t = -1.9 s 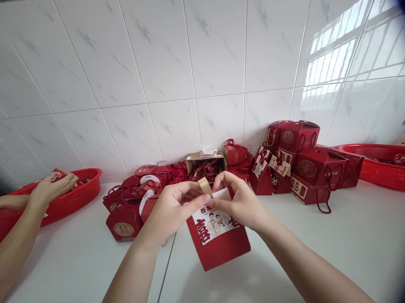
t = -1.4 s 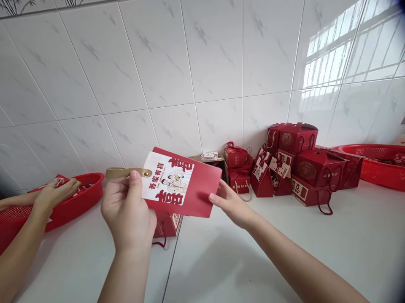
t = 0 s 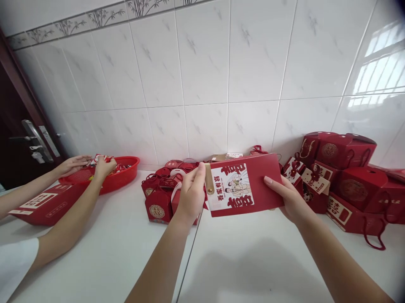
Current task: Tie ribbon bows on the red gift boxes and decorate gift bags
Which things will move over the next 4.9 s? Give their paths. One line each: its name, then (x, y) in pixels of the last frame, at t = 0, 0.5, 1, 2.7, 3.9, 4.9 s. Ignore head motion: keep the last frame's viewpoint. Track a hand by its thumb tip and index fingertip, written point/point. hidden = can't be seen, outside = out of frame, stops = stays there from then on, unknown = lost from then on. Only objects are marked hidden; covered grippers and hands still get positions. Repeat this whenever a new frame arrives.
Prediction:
red gift bag with white couple card and gold strap: (242, 184) (243, 191) (245, 197) (289, 162) (285, 162) (285, 162)
small red gift box with cord handles: (201, 203) (201, 203) (201, 203) (201, 203) (190, 207) (198, 206)
short dark red strap: hidden hidden hidden (249, 192) (237, 198) (245, 203)
left hand: (208, 161)/(217, 171) (202, 160)/(218, 156) (209, 166)/(223, 162) (180, 156)/(183, 147) (204, 189)/(191, 188) (203, 195)/(198, 202)
right hand: (262, 176)/(254, 169) (262, 171)/(247, 173) (261, 171)/(244, 176) (295, 156)/(309, 150) (239, 197)/(241, 194) (245, 200)/(246, 198)

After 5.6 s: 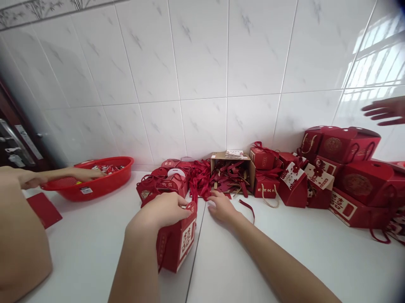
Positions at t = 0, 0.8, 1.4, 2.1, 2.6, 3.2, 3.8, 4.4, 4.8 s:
small red gift box with cord handles: (177, 239) (180, 242) (184, 247) (184, 247) (184, 247) (176, 244) (234, 222) stops
long red satin ribbon: (206, 194) (307, 250) (299, 273) (291, 238) (284, 194) (300, 209) (298, 228) (270, 238) (253, 209)
right hand: (210, 208)/(207, 202) (300, 199)/(286, 194) (246, 224)/(251, 226) (242, 214)/(245, 214) unknown

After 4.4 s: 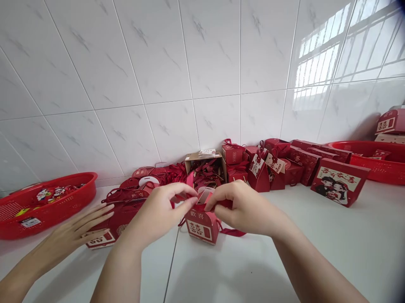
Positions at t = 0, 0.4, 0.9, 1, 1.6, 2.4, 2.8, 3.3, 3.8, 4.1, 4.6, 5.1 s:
small red gift box with cord handles: (204, 222) (204, 222) (204, 222) (204, 222) (205, 224) (201, 228) (196, 226) (196, 226) (194, 227) (192, 226) (198, 225) (198, 228)
long red satin ribbon: (225, 227) (209, 205) (222, 229) (229, 229) (236, 241) (235, 237) (237, 238) (237, 240) (230, 238) (222, 233) (207, 224) (208, 218)
left hand: (198, 196)/(198, 197) (169, 193)/(171, 179) (183, 201)/(188, 199) (168, 188)/(169, 180) (211, 215)/(200, 221) (204, 213)/(200, 213) (196, 215)/(201, 210) (198, 213)/(202, 209) (198, 203)/(196, 208) (192, 185)/(195, 189) (192, 201)/(186, 204) (192, 207)/(191, 204)
right hand: (221, 210)/(208, 222) (220, 208)/(204, 201) (196, 202)/(197, 208) (199, 196)/(204, 202) (207, 194)/(213, 200) (206, 188)/(213, 192) (210, 200)/(215, 201) (208, 208)/(214, 209) (206, 205)/(213, 209) (198, 194)/(200, 199) (224, 167)/(219, 175) (197, 197)/(198, 203)

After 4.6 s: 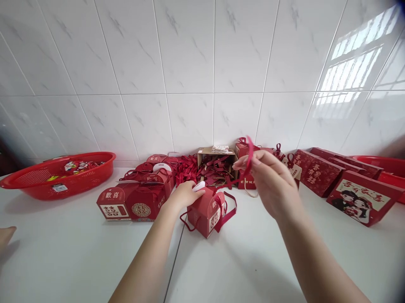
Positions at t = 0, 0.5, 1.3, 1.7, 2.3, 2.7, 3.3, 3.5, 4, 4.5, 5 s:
small red gift box with cord handles: (206, 214) (208, 217) (211, 220) (212, 220) (212, 221) (212, 221) (213, 220) (211, 219) (211, 219) (210, 219) (208, 221)
long red satin ribbon: (228, 210) (218, 209) (216, 207) (217, 207) (200, 192) (199, 189) (229, 206) (226, 202) (227, 203) (222, 197) (214, 199)
left hand: (204, 191)/(197, 193) (204, 196)/(202, 194) (207, 197)/(204, 193) (208, 188)/(202, 195) (194, 189)/(190, 194) (200, 174)/(201, 191) (185, 185)/(180, 182) (208, 199)/(201, 197) (204, 204)/(195, 202) (195, 207)/(186, 207) (191, 178)/(185, 187)
right hand: (250, 159)/(245, 166) (210, 187)/(211, 194) (211, 195)/(214, 200) (209, 194)/(210, 200) (206, 196)/(205, 196) (207, 195)/(204, 196) (229, 202)/(250, 204) (222, 211)/(239, 211) (231, 207)/(233, 203) (238, 202)/(234, 196) (256, 187)/(250, 179)

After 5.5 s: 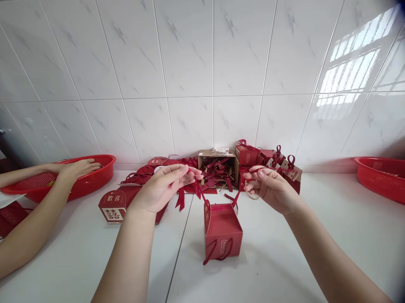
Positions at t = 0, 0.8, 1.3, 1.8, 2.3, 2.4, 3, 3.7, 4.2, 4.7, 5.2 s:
small red gift box with cord handles: (223, 231) (233, 247) (232, 247) (231, 248) (231, 248) (231, 248) (228, 248) (234, 253) stops
long red satin ribbon: (221, 207) (249, 207) (248, 207) (247, 208) (246, 208) (246, 208) (247, 210) (250, 215) (240, 177) (236, 187) (229, 195)
left hand: (189, 167)/(195, 173) (207, 169)/(201, 168) (215, 170)/(212, 167) (214, 169)/(207, 168) (211, 169)/(205, 167) (208, 166)/(203, 167) (204, 158)/(201, 157) (206, 162)/(202, 158) (237, 180)/(224, 166) (236, 186)/(232, 173) (230, 182)/(230, 174)
right hand: (257, 172)/(252, 173) (261, 169)/(260, 171) (262, 169)/(263, 172) (263, 169)/(263, 172) (263, 170)/(263, 172) (263, 170)/(263, 173) (266, 169)/(266, 170) (262, 171)/(261, 174) (250, 180)/(243, 181) (248, 182)/(235, 189) (250, 189)/(234, 193)

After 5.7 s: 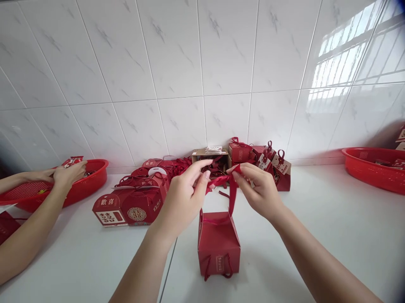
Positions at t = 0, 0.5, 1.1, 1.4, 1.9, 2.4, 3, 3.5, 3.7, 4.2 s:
small red gift box with cord handles: (219, 245) (220, 249) (220, 251) (222, 251) (224, 256) (237, 278) (241, 287) (237, 280) (236, 291) (235, 284)
long red satin ribbon: (221, 180) (219, 226) (218, 227) (219, 227) (221, 234) (229, 240) (235, 247) (230, 252) (228, 261) (228, 256)
left hand: (211, 172)/(214, 162) (154, 233)/(161, 224) (207, 229)/(201, 220) (211, 233)/(203, 218) (205, 230)/(196, 236) (217, 241)/(223, 240) (227, 255)/(241, 258) (207, 248)/(211, 255) (215, 250)/(215, 268) (211, 249)/(204, 255)
right hand: (236, 175)/(234, 185) (280, 224)/(290, 233) (227, 246)/(218, 214) (224, 237)/(215, 213) (239, 227)/(255, 236) (239, 229)/(246, 242) (238, 260)/(251, 262) (252, 251)/(263, 252) (254, 257)/(265, 258) (260, 271)/(273, 275)

